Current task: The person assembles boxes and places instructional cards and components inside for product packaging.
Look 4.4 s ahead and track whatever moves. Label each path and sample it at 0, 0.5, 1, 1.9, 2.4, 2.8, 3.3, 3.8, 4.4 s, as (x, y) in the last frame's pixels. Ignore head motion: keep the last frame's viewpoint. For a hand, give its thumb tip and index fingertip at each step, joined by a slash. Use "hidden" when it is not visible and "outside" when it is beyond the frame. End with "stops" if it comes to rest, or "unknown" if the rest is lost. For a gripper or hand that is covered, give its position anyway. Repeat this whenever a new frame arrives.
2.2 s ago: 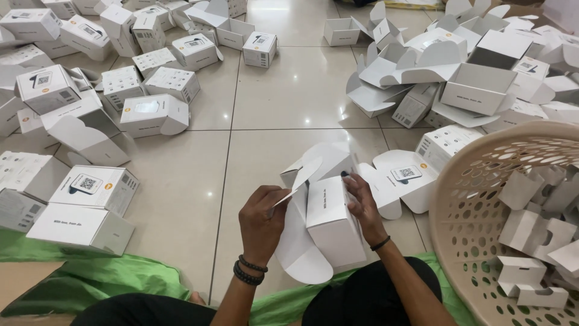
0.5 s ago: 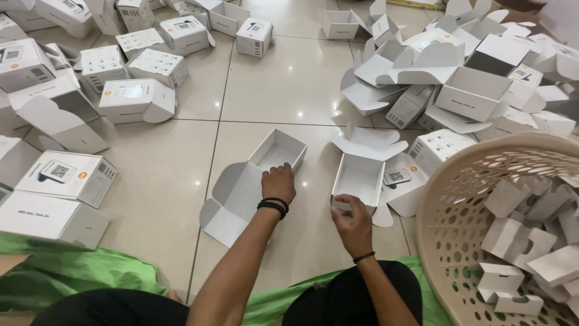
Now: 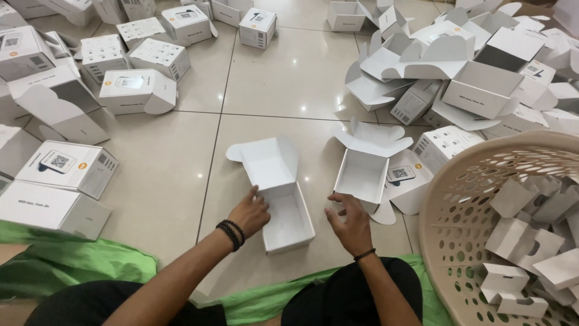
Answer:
white product box with hinged lid: (282, 201) (264, 239) (255, 236) (179, 321) stops
left hand: (260, 217)/(256, 221) (243, 255)/(238, 258) (236, 239)/(234, 232) outside outside outside outside outside outside
right hand: (327, 208)/(332, 198) (290, 260)/(287, 239) (281, 253)/(283, 229) outside outside outside outside outside outside

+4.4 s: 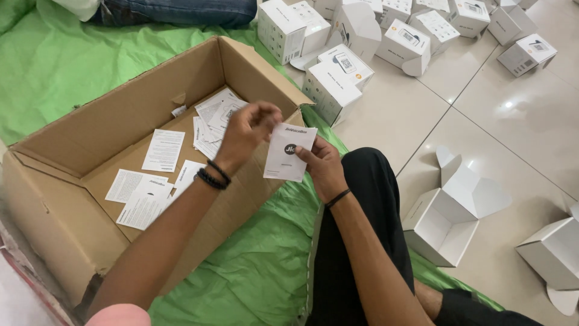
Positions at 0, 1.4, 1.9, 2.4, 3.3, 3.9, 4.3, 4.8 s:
bunch of white instruction cards: (289, 152) (315, 137) (311, 139) (310, 141) (312, 142) (350, 146) (451, 179) (448, 198)
small white label: hidden hidden hidden hidden hidden (262, 106) (445, 152) hidden
left hand: (277, 117)/(277, 115) (239, 99)/(238, 100) (218, 158)/(212, 131) (195, 180)/(216, 148) (209, 138)/(191, 154) (265, 100)/(260, 99) (446, 163)/(443, 151) (441, 202)/(444, 182)
right hand: (299, 147)/(298, 134) (318, 139)/(320, 127) (315, 140)/(315, 129) (315, 142)/(315, 131) (315, 142)/(315, 131) (352, 143)/(351, 128) (448, 168)/(447, 158) (433, 200)/(445, 193)

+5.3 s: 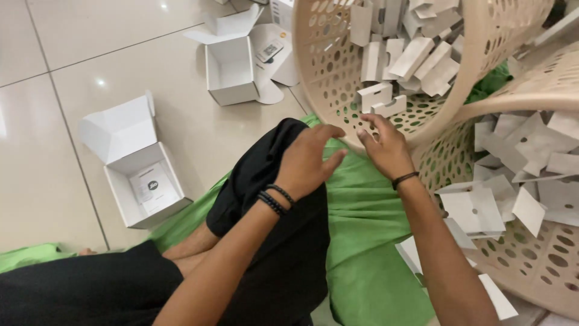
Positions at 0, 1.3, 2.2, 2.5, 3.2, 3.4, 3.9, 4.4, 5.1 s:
small slotted white cardboard insert: (382, 101) (164, 140) (156, 184) (156, 184) (156, 184) (156, 184) (156, 184) (156, 184) hidden
large white cardboard insert with hole: (472, 208) (472, 208) (472, 208) (474, 205) (482, 192) (404, 165) (164, 179) (79, 170) (133, 182)
left hand: (342, 151)/(338, 133) (147, 143)/(133, 130) (301, 170)/(300, 153) (418, 242)/(422, 227) (389, 204)/(390, 184) (355, 212)/(346, 158) (162, 197)/(95, 162) (106, 176)/(59, 143) (148, 191)/(114, 157)
right hand: (358, 132)/(362, 115) (173, 179)/(159, 169) (334, 183)/(331, 169) (456, 211)/(473, 200) (492, 185)/(497, 180) (428, 171)/(434, 175) (187, 141)/(178, 131) (138, 136)/(139, 118) (176, 167)/(169, 136)

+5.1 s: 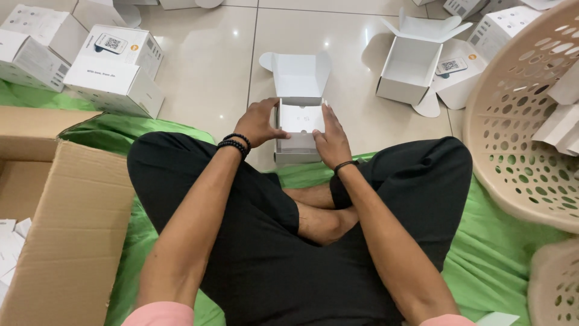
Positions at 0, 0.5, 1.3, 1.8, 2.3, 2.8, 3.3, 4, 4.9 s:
white product box with hinged lid: (299, 122) (297, 123) (295, 129) (299, 129) (303, 115) (303, 121) (307, 130) (312, 116) (323, 122)
left hand: (288, 138)/(278, 99) (286, 148)/(273, 105) (279, 139)/(285, 124) (273, 71)/(270, 81) (245, 58)/(273, 79) (244, 73)/(273, 81) (280, 99)/(286, 96) (284, 137)/(292, 109) (299, 106)/(293, 92)
right hand: (316, 131)/(326, 103) (315, 141)/(318, 112) (314, 159)/(319, 127) (335, 75)/(336, 83) (361, 66)/(333, 78) (369, 84)/(336, 86) (347, 100)/(335, 97) (325, 136)/(331, 111) (358, 100)/(358, 82)

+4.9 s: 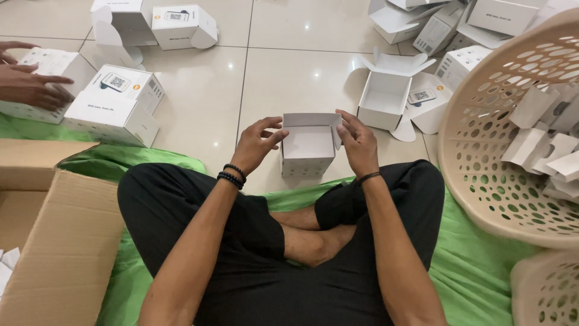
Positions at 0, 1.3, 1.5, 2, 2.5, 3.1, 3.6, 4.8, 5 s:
white product box with hinged lid: (308, 147) (310, 141) (314, 134) (313, 133) hidden hidden hidden hidden hidden
white product box with hinged lid: (385, 97) (385, 97) (385, 97) (385, 97) (385, 97) (385, 97) (363, 96) (302, 137) (302, 137)
left hand: (286, 132)/(281, 120) (294, 150)/(286, 127) (293, 157)/(294, 131) (274, 161)/(267, 132) (266, 165)/(267, 134) (342, 131)/(331, 117) (342, 118)/(334, 105) (391, 178)/(387, 145) (437, 187)/(442, 157)
right hand: (339, 126)/(338, 111) (321, 145)/(328, 128) (322, 155)/(325, 135) (299, 175)/(302, 166) (297, 110)/(295, 89) (372, 109)/(374, 101) (364, 118)/(365, 111) (456, 143)/(460, 136) (488, 150)/(505, 146)

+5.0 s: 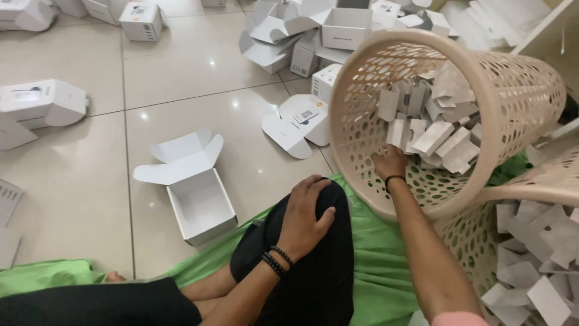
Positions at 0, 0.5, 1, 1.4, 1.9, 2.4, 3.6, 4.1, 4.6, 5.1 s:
small slotted white cardboard insert: (397, 134) (394, 142) (397, 138) (379, 149) (281, 154) (267, 181) stops
small folded white cardboard insert: (389, 103) (389, 103) (389, 103) (381, 117) (323, 142) (327, 146) (327, 146) (327, 146) hidden hidden
folded white cardboard insert: hidden hidden hidden hidden hidden hidden (339, 183) (292, 163) stops
left hand: (330, 210)/(324, 181) (286, 189)/(282, 171) (261, 186)/(258, 171) (251, 186)/(248, 175) (249, 191)/(245, 178) (303, 198)/(302, 177) (269, 168)/(269, 152) (106, 198)/(102, 177) outside outside
right hand: (372, 153)/(384, 146) (374, 163)/(388, 153) (371, 157)/(385, 147) (368, 167)/(377, 157) (296, 172)/(289, 168) (330, 197)/(329, 186) (335, 181)/(338, 161) (214, 171)/(213, 157) outside outside

